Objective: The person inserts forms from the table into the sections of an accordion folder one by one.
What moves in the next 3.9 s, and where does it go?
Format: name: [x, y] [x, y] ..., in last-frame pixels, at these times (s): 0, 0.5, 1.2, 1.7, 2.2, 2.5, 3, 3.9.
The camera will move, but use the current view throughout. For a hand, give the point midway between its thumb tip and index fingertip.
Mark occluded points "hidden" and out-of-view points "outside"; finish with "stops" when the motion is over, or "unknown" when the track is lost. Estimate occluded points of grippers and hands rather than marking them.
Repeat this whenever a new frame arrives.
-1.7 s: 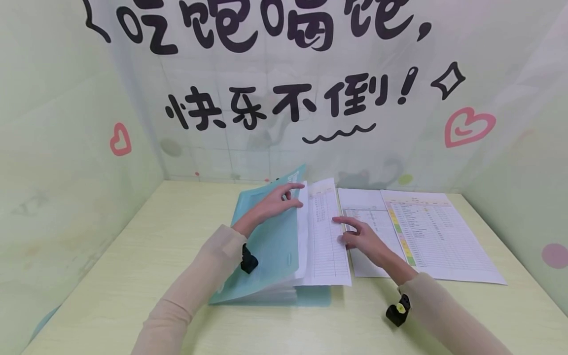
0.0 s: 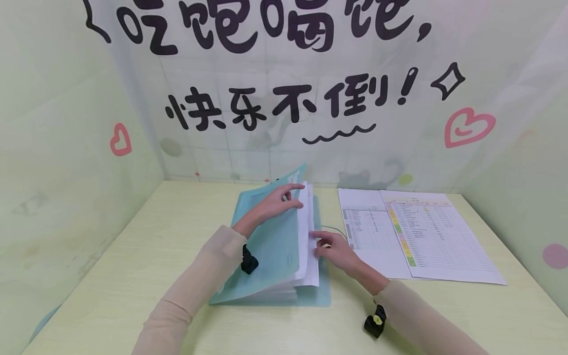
paper form with orange header: [312, 242] [310, 249] [309, 253] hidden hidden hidden hidden hidden
right hand: [303, 241] [298, 239] [297, 239] [323, 229] [354, 221] [369, 221] [395, 222] [445, 230]

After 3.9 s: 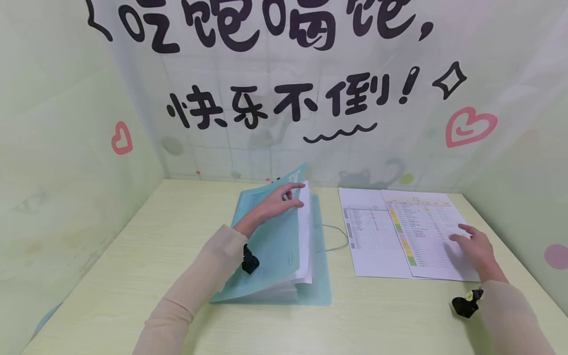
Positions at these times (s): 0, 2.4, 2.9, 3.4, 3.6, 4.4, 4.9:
paper form with multicolored side column: [438, 233] hidden hidden hidden [417, 230] [408, 213] [392, 217]

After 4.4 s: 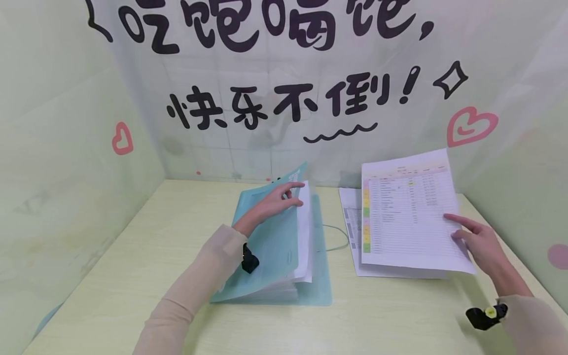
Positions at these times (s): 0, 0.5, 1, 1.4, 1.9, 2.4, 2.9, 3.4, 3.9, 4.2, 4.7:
paper form with multicolored side column: [410, 214] [394, 218] [383, 219] [377, 220] [371, 224] [364, 227] [357, 228] [348, 232] [339, 231] [338, 230] [334, 234]
right hand: [438, 222] [419, 231] [406, 233] [401, 235] [395, 239] [385, 242] [376, 242] [371, 243] [365, 239] [365, 240] [359, 242]

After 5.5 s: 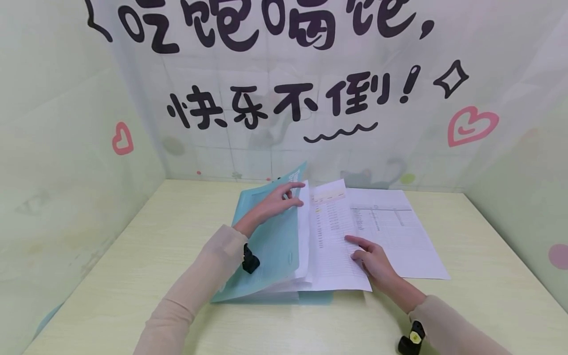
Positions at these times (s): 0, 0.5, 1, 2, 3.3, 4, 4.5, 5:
paper form with multicolored side column: [325, 239] [323, 241] [320, 243] [319, 239] [313, 251] [310, 252] [309, 258] hidden
right hand: [341, 245] [330, 248] [320, 248] [322, 243] [303, 251] [297, 258] [302, 255] [313, 250]

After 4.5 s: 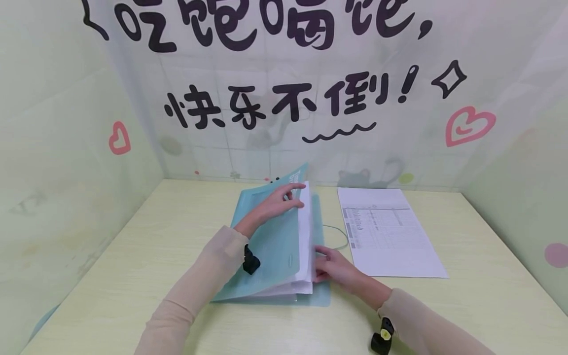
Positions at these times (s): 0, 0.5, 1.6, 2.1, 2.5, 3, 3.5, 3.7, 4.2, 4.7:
right hand: [303, 256] [314, 251] [366, 223] [390, 223] [408, 223] [419, 228] [415, 232] [414, 232] [411, 232] [405, 237]

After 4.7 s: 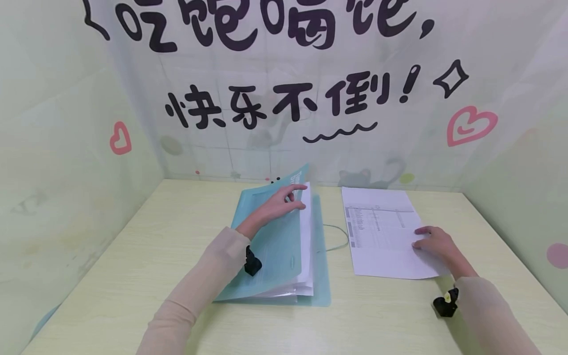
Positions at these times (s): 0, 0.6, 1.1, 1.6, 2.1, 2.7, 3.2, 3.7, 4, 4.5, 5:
paper form with gray table: [388, 231] [394, 230] [396, 226] [397, 209] [381, 219] [376, 224] [373, 224] [371, 224] stops
right hand: [407, 238] [418, 233] [422, 229] [419, 222] [405, 232] [403, 236] [400, 237] [398, 236] [397, 237] [397, 237] [393, 241]

